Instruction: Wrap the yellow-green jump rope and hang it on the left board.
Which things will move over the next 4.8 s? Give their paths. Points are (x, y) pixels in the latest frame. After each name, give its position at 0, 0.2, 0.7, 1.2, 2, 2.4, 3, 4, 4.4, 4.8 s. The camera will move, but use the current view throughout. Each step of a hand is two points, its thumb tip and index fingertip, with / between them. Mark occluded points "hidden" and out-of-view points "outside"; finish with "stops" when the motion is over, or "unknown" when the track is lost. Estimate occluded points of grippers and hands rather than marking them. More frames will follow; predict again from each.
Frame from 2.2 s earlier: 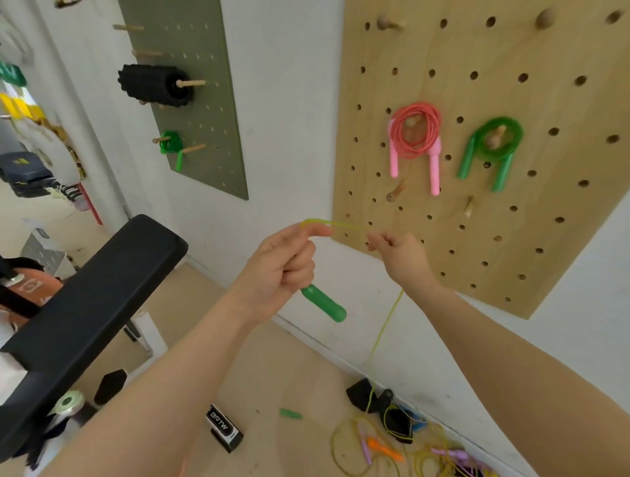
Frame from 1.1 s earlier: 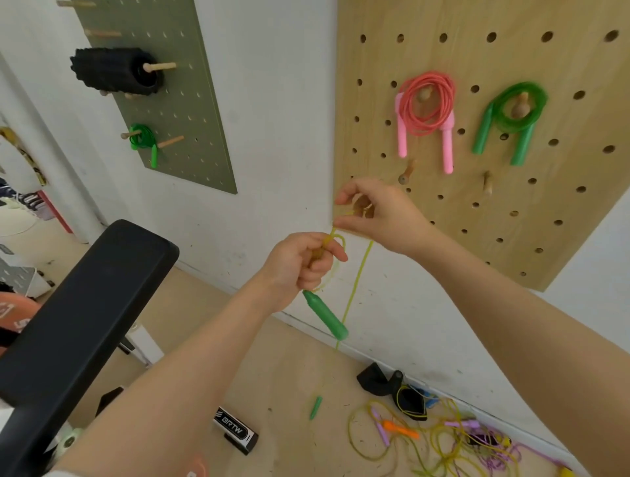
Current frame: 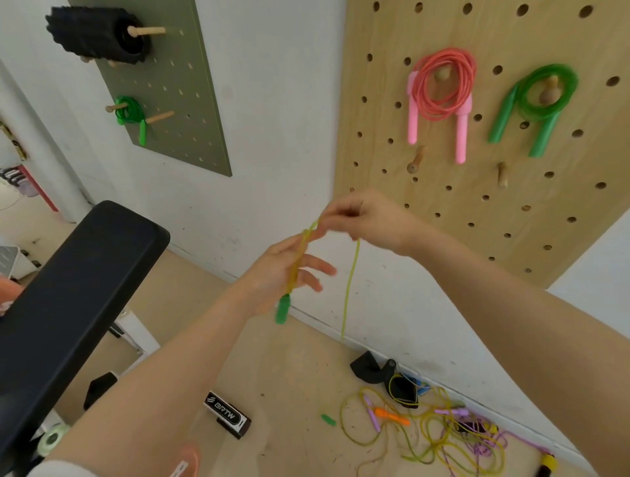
yellow jump rope with green handles: (300, 264) (329, 253) (256, 270) (311, 253) (323, 250) (303, 248) (298, 242) (290, 244) (335, 259) (331, 263)
left hand: (308, 238)/(327, 237) (309, 210)/(335, 224) (259, 230)/(255, 210) (303, 219)/(337, 218) (315, 207)/(359, 211) (318, 217)/(319, 199) (291, 196)/(294, 191) (296, 219)/(278, 198) (360, 253)/(343, 220) (339, 259)/(343, 260)
right hand: (319, 223)/(315, 231) (334, 202)/(342, 214) (291, 307)/(287, 305) (320, 221)/(324, 243) (344, 202)/(347, 220) (322, 279)/(322, 280) (321, 287)/(312, 289) (371, 274)/(347, 264) (367, 228)/(358, 249) (370, 230)/(360, 239)

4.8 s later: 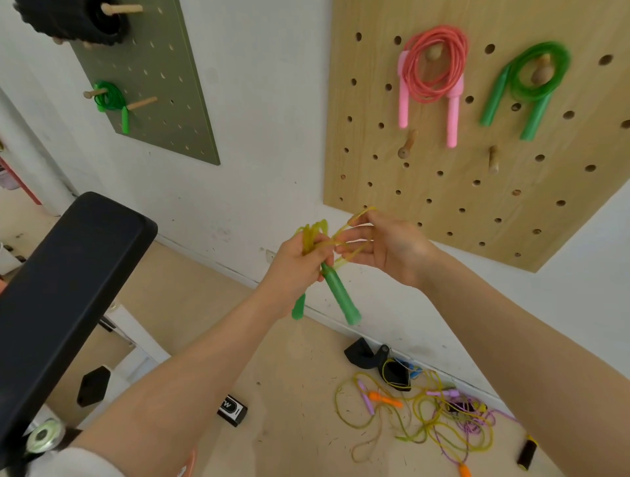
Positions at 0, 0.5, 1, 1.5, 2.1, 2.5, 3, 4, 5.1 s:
yellow jump rope with green handles: (321, 251) (307, 240) (300, 263) (312, 248) (279, 241) (351, 275) (409, 280) (361, 271) (149, 183)
left hand: (329, 247)/(333, 247) (301, 216)/(311, 227) (309, 275)/(311, 271) (311, 208)/(311, 230) (272, 199)/(279, 214) (350, 228)/(360, 259) (412, 223)/(409, 267) (375, 253)/(387, 254) (135, 150)/(149, 167)
right hand: (359, 217)/(349, 226) (355, 246)/(343, 259) (407, 250)/(398, 258) (371, 234)/(379, 231) (333, 287)/(330, 300) (366, 229)/(377, 223) (414, 255)/(423, 271) (385, 277)/(388, 289) (136, 165)/(126, 155)

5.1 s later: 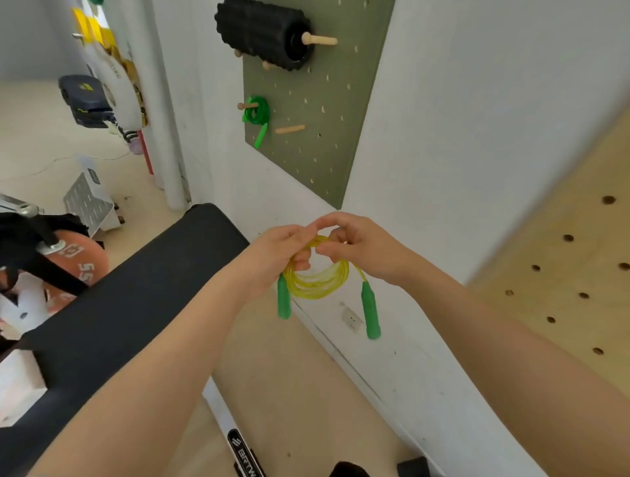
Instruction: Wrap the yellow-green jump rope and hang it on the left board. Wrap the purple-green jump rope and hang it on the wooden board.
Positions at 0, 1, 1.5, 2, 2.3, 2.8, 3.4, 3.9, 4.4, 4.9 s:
yellow jump rope with green handles: (317, 270) (283, 131) (298, 133) (299, 140) stops
green jump rope with purple handles: outside outside outside outside outside outside outside outside outside (521, 429)
left hand: (319, 227)/(323, 248) (277, 124)/(281, 122) (288, 129)/(291, 117) (292, 185)/(296, 182) (333, 272)/(339, 273) (419, 436)/(418, 427) outside outside outside (530, 417)/(543, 390)
right hand: (313, 248)/(308, 233) (285, 124)/(291, 123) (303, 141)/(308, 130) (319, 192)/(322, 191) (380, 280)/(379, 286) (498, 476)/outside outside outside outside outside

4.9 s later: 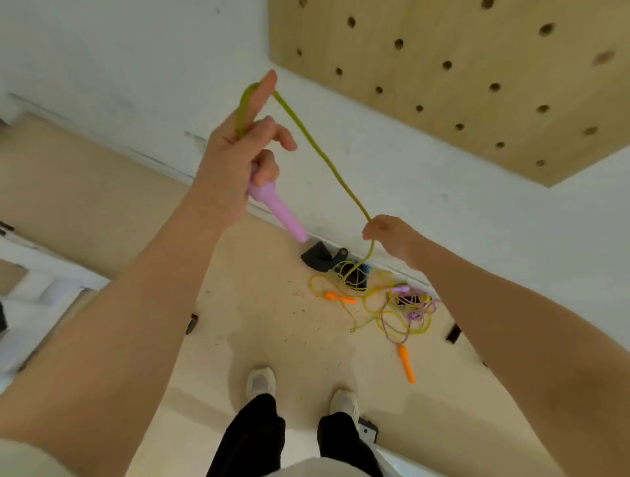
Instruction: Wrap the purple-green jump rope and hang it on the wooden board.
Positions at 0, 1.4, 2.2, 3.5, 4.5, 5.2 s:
green jump rope with purple handles: (300, 157) hidden outside hidden hidden hidden
left hand: (273, 126)/(281, 83) (153, 40)/(258, 100) (250, 312)/(302, 395) unknown

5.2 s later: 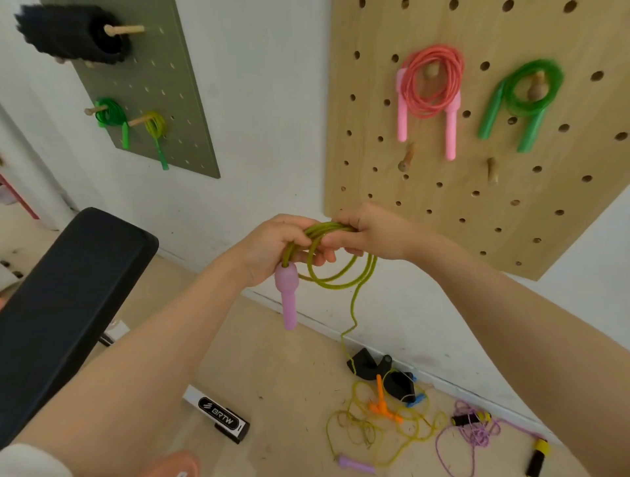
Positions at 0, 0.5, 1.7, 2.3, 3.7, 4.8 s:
green jump rope with purple handles: (327, 256) (345, 237) (370, 235) (296, 226) (234, 215) (302, 210)
left hand: (308, 246)/(337, 249) (326, 186)/(333, 218) (324, 188)/(362, 214) (269, 178)/(279, 211) (219, 162)/(224, 175) (272, 161)/(277, 196)
right hand: (320, 237)/(337, 251) (354, 224)/(355, 229) (371, 217)/(363, 209) (303, 216)/(284, 216) (308, 253)/(310, 272) (302, 214)/(298, 216)

